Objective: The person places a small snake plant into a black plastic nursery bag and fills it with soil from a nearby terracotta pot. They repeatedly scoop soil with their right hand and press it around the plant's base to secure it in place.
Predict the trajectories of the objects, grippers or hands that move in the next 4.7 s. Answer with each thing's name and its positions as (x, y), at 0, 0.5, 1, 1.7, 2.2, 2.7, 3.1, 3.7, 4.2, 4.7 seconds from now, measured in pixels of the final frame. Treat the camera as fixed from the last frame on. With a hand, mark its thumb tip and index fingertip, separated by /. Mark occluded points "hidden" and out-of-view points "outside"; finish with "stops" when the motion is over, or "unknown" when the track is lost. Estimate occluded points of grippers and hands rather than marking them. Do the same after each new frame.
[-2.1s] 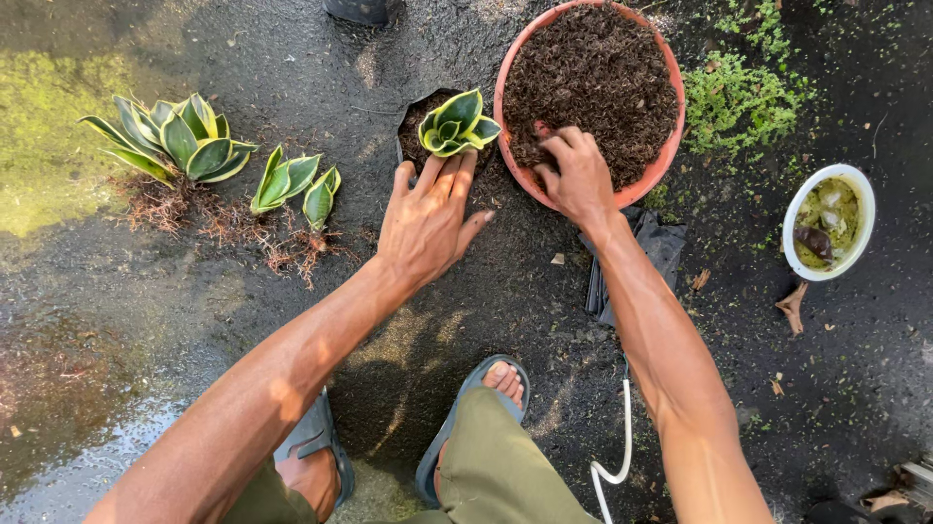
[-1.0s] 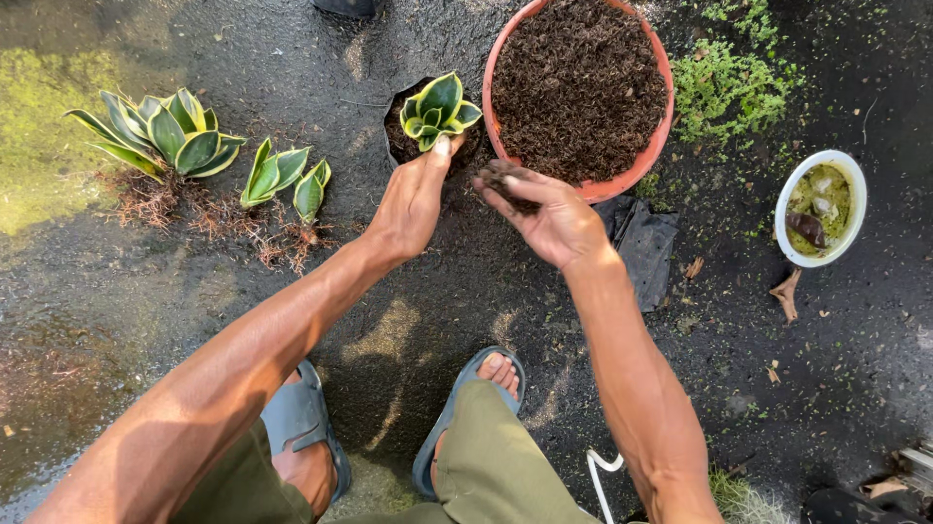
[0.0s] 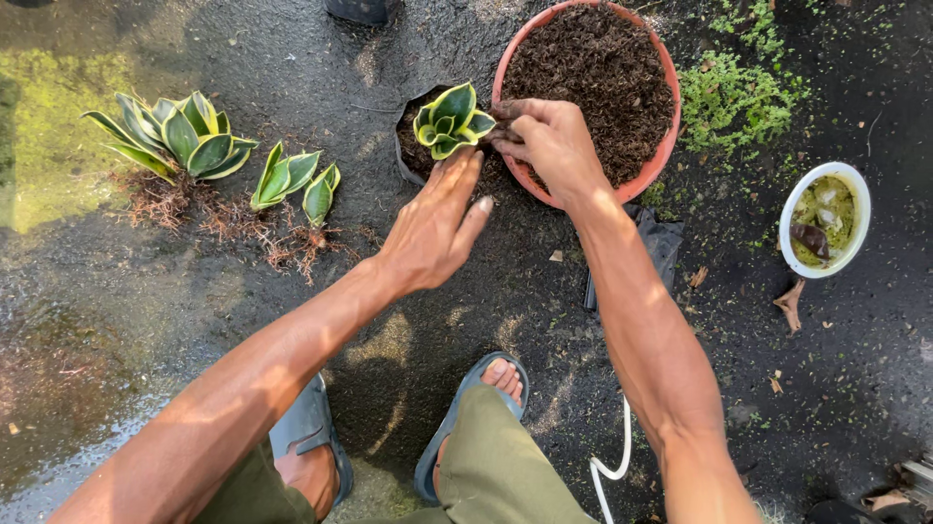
left hand: (482, 202)/(468, 150) (521, 233)/(498, 159) (450, 224)/(423, 187) (476, 206)/(447, 123) (476, 201)/(441, 134) (476, 198)/(453, 105) (459, 194)/(447, 114) (468, 205)/(464, 132) (469, 204)/(471, 100) (455, 211)/(448, 96)
right hand: (508, 126)/(487, 116) (554, 156)/(576, 142) (590, 145)/(581, 146) (487, 121)/(468, 96) (461, 108)/(435, 93) (524, 75)/(505, 66) (541, 160)/(540, 130) (598, 132)/(588, 125) (501, 122)/(491, 101) (513, 152)/(501, 111)

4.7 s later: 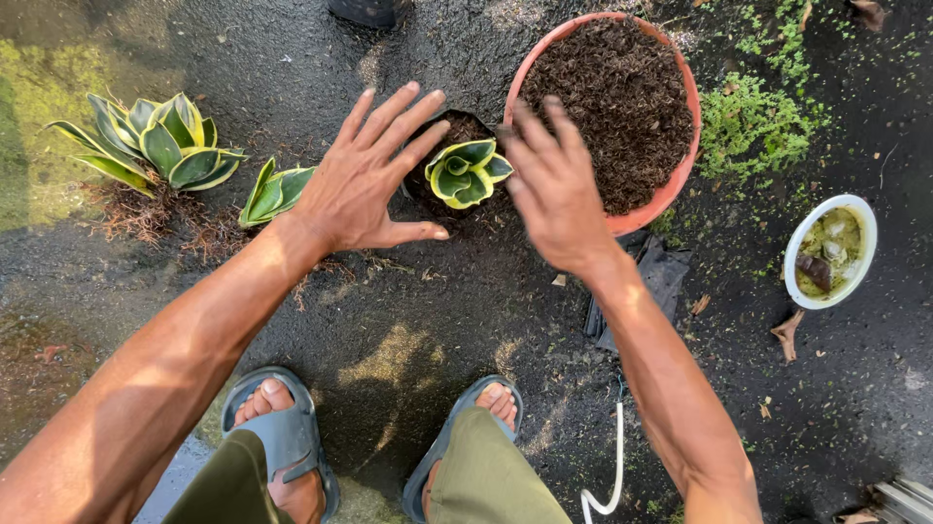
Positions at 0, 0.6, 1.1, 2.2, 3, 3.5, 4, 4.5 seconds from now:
small snake plant in black nursery bag: (456, 164) (454, 159) (449, 166) (450, 154) (449, 142) stops
left hand: (448, 243)/(446, 119) (405, 139)/(389, 138) (401, 149)/(389, 159) (450, 196)/(382, 106) (480, 173)/(423, 86) (472, 163)/(422, 101) (466, 176)/(395, 93) (454, 179)/(380, 105)
right hand: (512, 181)/(502, 137) (505, 172)/(492, 191) (482, 180)/(473, 194) (546, 179)/(567, 159) (570, 188)/(546, 184) (504, 194)/(492, 169) (525, 176)/(526, 150) (553, 175)/(554, 166)

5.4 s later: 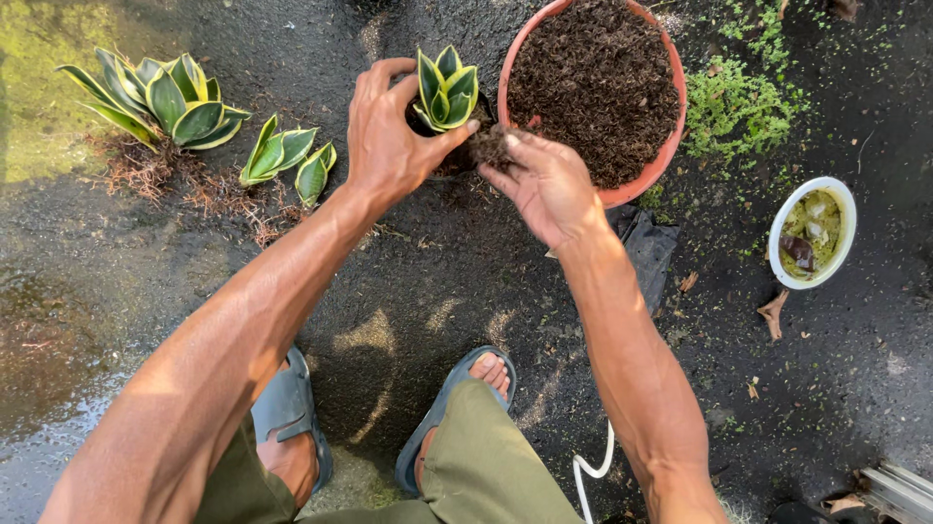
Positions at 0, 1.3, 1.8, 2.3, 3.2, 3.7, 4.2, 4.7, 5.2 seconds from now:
small snake plant in black nursery bag: (442, 108) (455, 121) stops
left hand: (471, 131)/(435, 85) (445, 183)/(424, 117) (454, 206)/(436, 149) (460, 211)/(446, 156) (416, 200)/(388, 119) (445, 191)/(431, 131) (464, 178)/(442, 96) (465, 183)/(445, 88) (461, 168)/(458, 99)
right hand: (513, 138)/(494, 131) (503, 171)/(520, 123) (532, 169)/(532, 148) (558, 161)/(554, 157) (470, 169)/(446, 159) (499, 164)/(488, 147) (558, 133)/(558, 115) (553, 180)/(555, 162) (565, 97)/(556, 81)

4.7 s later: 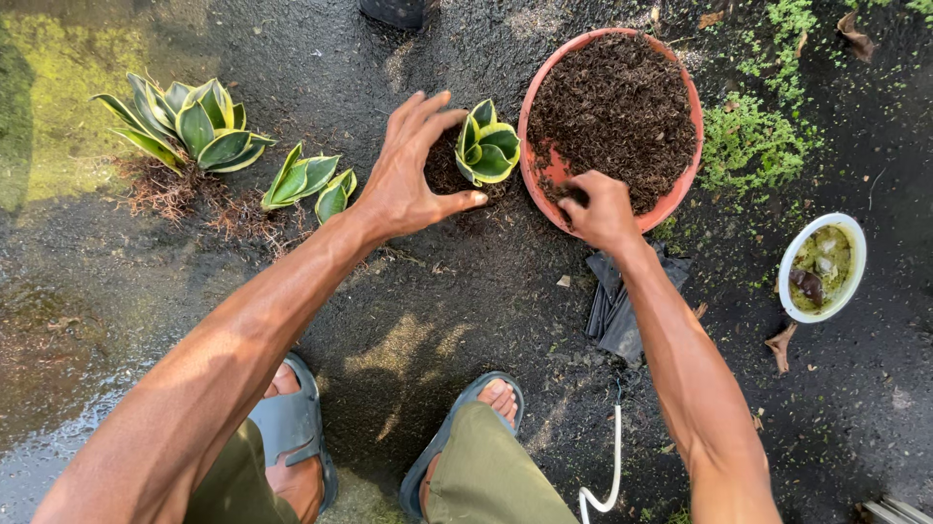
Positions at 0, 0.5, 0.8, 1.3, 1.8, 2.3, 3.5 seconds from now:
left hand: (478, 208)/(461, 115) (475, 193)/(474, 127) (471, 197)/(482, 133) (476, 203)/(466, 118) (459, 246)/(447, 163) (462, 247)/(459, 175) (416, 146)/(406, 152)
right hand: (563, 203)/(565, 185) (579, 127)/(571, 110) (498, 124)/(477, 101) (516, 138)/(496, 130) (581, 152)/(580, 142) (534, 184)/(542, 176) (511, 170)/(506, 185)

